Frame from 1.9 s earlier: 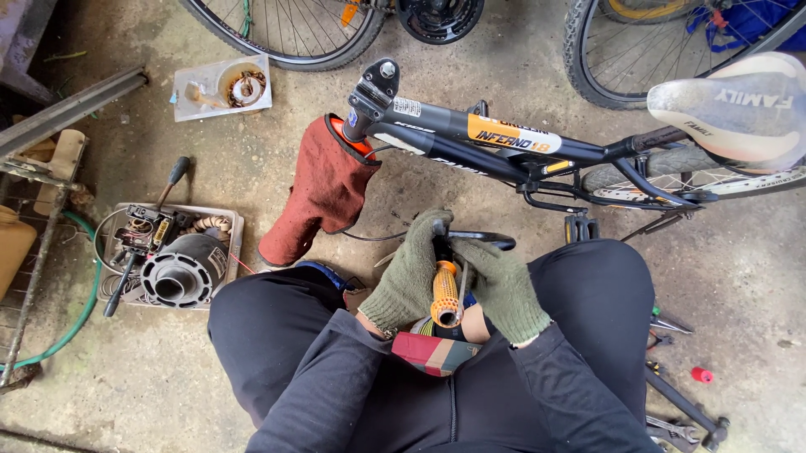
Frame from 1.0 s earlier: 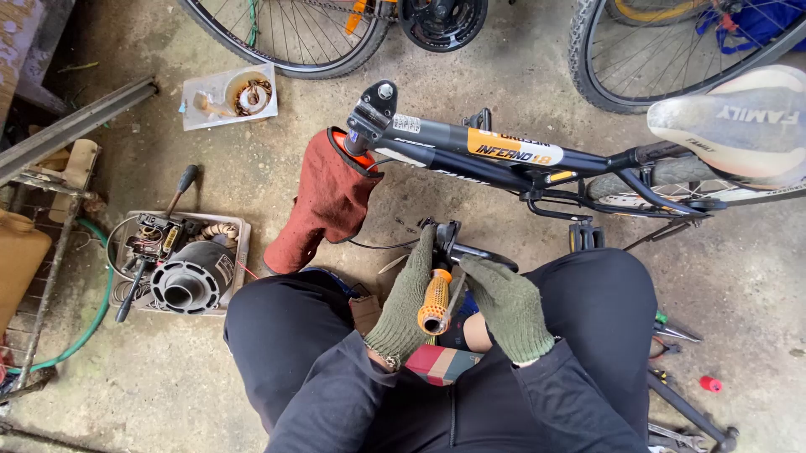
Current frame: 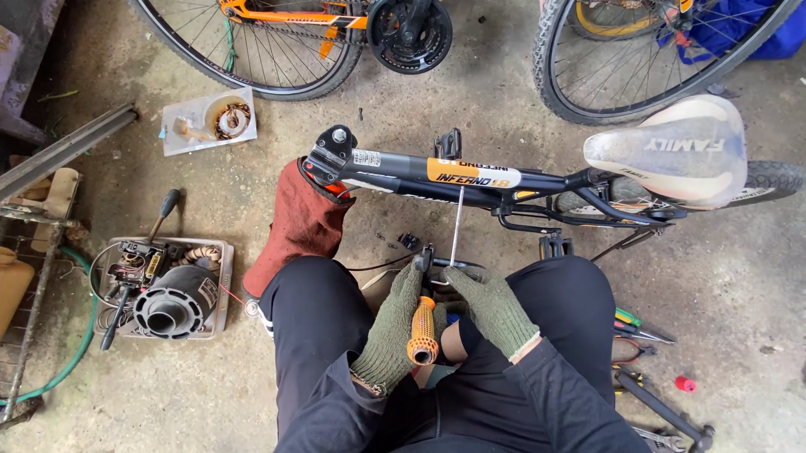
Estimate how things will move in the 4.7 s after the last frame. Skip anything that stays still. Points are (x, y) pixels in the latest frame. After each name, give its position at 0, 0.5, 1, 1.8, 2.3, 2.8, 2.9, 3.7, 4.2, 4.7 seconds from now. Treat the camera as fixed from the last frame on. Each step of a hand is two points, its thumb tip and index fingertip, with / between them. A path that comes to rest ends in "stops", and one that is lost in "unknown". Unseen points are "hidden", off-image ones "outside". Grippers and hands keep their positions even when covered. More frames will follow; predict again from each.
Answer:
black handlebar with orange grip: (423, 323) (421, 328) (411, 334) (419, 331) (411, 316) (410, 315) (411, 315) (419, 314) (412, 310) (413, 316)
long silver hex key: (456, 233) (444, 268) (435, 295) (441, 292) (488, 272) (465, 301) (468, 301) (433, 315) stops
left hand: (439, 313)/(424, 261) (437, 316)/(421, 265) (430, 322)/(417, 273) (438, 318)/(428, 269) (441, 293)/(413, 252) (429, 302)/(413, 255) (430, 301)/(414, 256) (434, 304)/(422, 259) (439, 306)/(426, 285) (441, 312)/(427, 291)
right hand: (451, 276)/(444, 273) (440, 240)/(446, 205) (439, 268)/(438, 258) (450, 283)/(443, 293) (440, 279)/(447, 278) (444, 296)/(441, 280) (445, 295)/(441, 278) (447, 305)/(438, 274) (451, 304)/(441, 274) (448, 308)/(440, 284)

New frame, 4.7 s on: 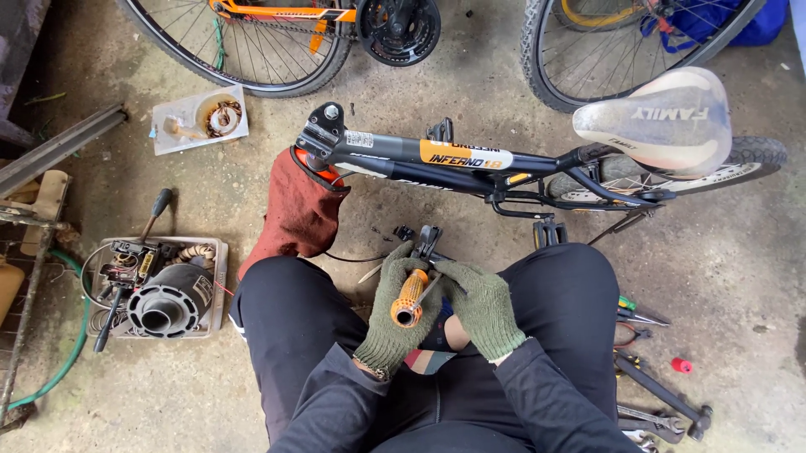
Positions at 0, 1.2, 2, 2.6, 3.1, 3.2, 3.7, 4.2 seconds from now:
black handlebar with orange grip: (412, 292) (473, 277) (421, 318) (412, 318) (406, 311) (404, 311) (396, 301) (396, 300)
long silver hex key: (427, 292) hidden (462, 264) (461, 262) (461, 261) (461, 261) (463, 259) (445, 270)
left hand: (439, 288)/(425, 267) (446, 305)/(437, 294) (446, 308)/(434, 300) (442, 305)/(429, 297) (439, 298)/(425, 291) (436, 296)/(423, 290) (423, 286)/(417, 273) (424, 284)/(417, 272)
right hand: (447, 286)/(439, 262) (387, 300)/(370, 266) (485, 184)/(480, 168) (453, 249)/(453, 251) (451, 253)/(454, 231) (454, 249)/(453, 240) (461, 267)/(449, 264) (446, 275)/(437, 265)

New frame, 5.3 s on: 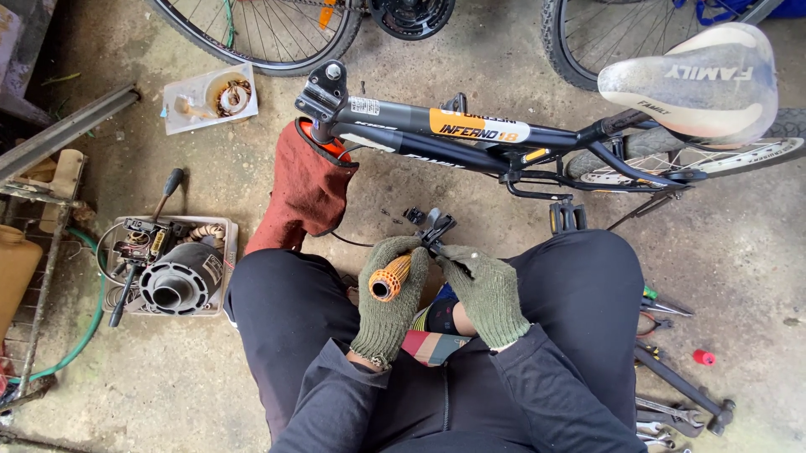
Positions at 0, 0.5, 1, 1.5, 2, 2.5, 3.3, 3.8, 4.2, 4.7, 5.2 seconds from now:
black handlebar with orange grip: (394, 273) (391, 273) (400, 275) (418, 278) (409, 278) (410, 290) (407, 298) (403, 294) (404, 290) (411, 276) (410, 278)
long silver hex key: (458, 258) (438, 277) (440, 257) (441, 278) (425, 280) (431, 284) (479, 235) (481, 232) (485, 247) (474, 256) (463, 274)
left hand: (423, 259)/(416, 245) (419, 258)/(412, 244) (429, 265)/(418, 246) (439, 280)/(426, 249) (441, 272)/(422, 250) (449, 289)/(434, 277) (440, 286)/(430, 281) (437, 284)/(430, 280) (439, 281)/(428, 275) (437, 275)/(423, 229) (440, 274)/(430, 234)
right hand: (447, 269)/(446, 249) (445, 275)/(439, 250) (443, 270)/(440, 246) (454, 271)/(442, 242) (448, 277)/(439, 247) (440, 289)/(434, 249) (476, 243)/(477, 225) (470, 256)/(461, 248) (464, 258)/(464, 246) (458, 275)/(456, 254) (456, 274)/(453, 254)

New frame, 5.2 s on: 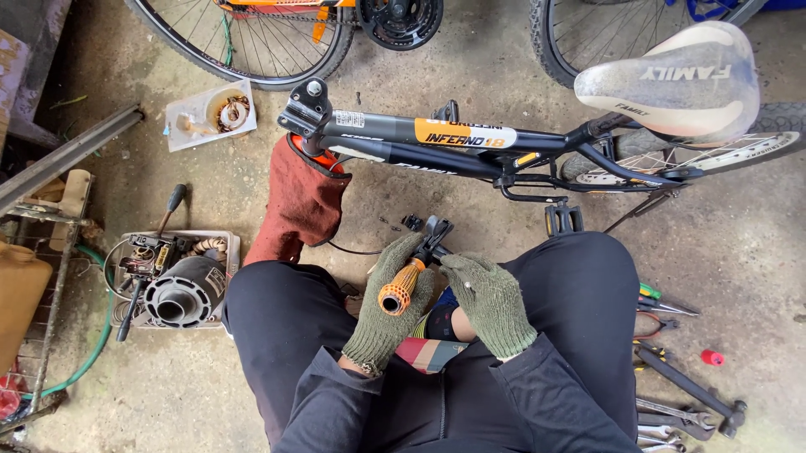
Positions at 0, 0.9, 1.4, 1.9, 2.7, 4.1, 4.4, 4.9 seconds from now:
black handlebar with orange grip: (403, 283) (405, 286) (406, 291) (407, 294) (408, 292) (409, 285) (422, 288) (424, 287)
long silver hex key: (458, 278) (444, 257) (452, 251) (470, 241) (472, 237) (440, 292) (436, 294) (476, 251)
left hand: (432, 279)/(422, 239) (441, 282)/(427, 254) (447, 289)/(426, 268) (439, 286)/(428, 275) (432, 262)/(426, 265) (437, 276)/(428, 237) (439, 277)/(433, 242) (439, 266)/(438, 240)
right hand: (451, 279)/(447, 258) (445, 276)/(441, 253) (441, 272)/(444, 256) (453, 257)/(452, 251) (459, 252)/(450, 255) (450, 283)/(441, 265) (448, 281)/(442, 262) (459, 270)/(456, 250)

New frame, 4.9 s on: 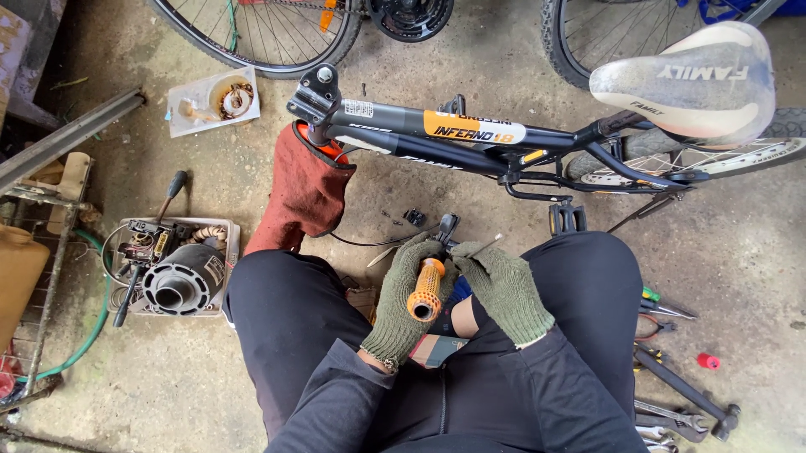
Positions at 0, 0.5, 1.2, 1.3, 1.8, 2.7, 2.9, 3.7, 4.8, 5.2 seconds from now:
black handlebar with orange grip: (428, 283) (422, 286) (421, 289) (421, 290) (422, 287) (420, 302) (419, 300) (427, 307) (432, 299) (439, 300)
long silver hex key: (480, 249) (473, 234) (485, 227) (484, 225) (487, 212) (472, 235) (471, 234) (477, 249) (507, 283) (506, 297)
left hand: (443, 262)/(443, 237) (443, 281)/(436, 256) (446, 281)/(436, 260) (446, 281)/(437, 261) (446, 281)/(439, 257) (445, 293)/(417, 260) (447, 294)/(416, 266) (451, 303)/(422, 269) (449, 297)/(431, 263) (454, 301)/(436, 264)
right hand: (462, 267)/(460, 248) (458, 264)/(455, 245) (462, 265)/(461, 255) (461, 266)/(460, 257) (454, 256)/(465, 243) (469, 247)/(458, 240) (472, 246)/(488, 218) (475, 257)/(465, 254) (474, 275)/(475, 261) (476, 293)/(470, 274)

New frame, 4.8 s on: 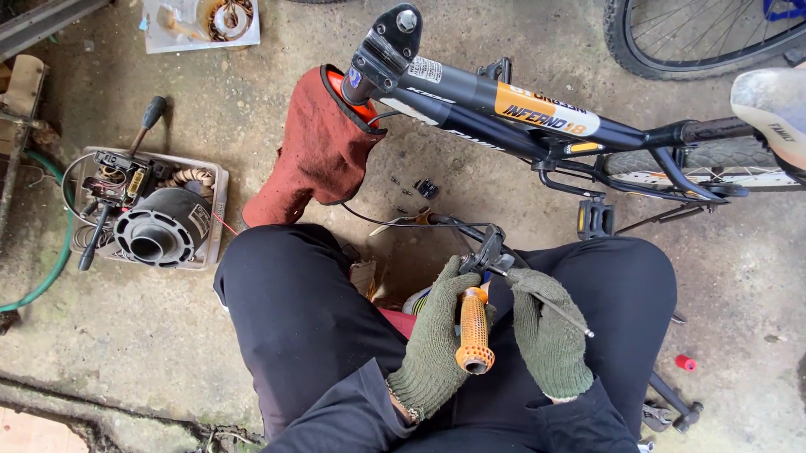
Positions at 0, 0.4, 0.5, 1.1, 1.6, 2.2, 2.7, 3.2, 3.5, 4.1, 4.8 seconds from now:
black handlebar with orange grip: (474, 322) (480, 323) (482, 324) (489, 324) (485, 323) (497, 330) (481, 317) (461, 317) (461, 317) (460, 318) (451, 300)
long silver hex key: (554, 308) (546, 321) (530, 344) (534, 344) (525, 352) (519, 343) (528, 263) (508, 298) (504, 292) (492, 286) (509, 311)
left hand: (492, 322)/(475, 281) (497, 326)/(480, 282) (499, 328)/(482, 284) (507, 331)/(490, 287) (501, 322)/(492, 291) (514, 329)/(504, 295) (503, 321)/(492, 285) (492, 308)/(475, 289) (493, 307)/(475, 290) (491, 310)/(475, 286) (489, 283)/(460, 274)
right hand: (514, 293)/(519, 280) (510, 310)/(509, 291) (510, 315)/(508, 296) (503, 322)/(502, 303) (512, 323)/(505, 304) (515, 319)/(507, 295) (539, 296)/(547, 278) (524, 325)/(532, 316) (520, 325)/(524, 302) (525, 311)/(518, 307) (539, 302)/(529, 297)

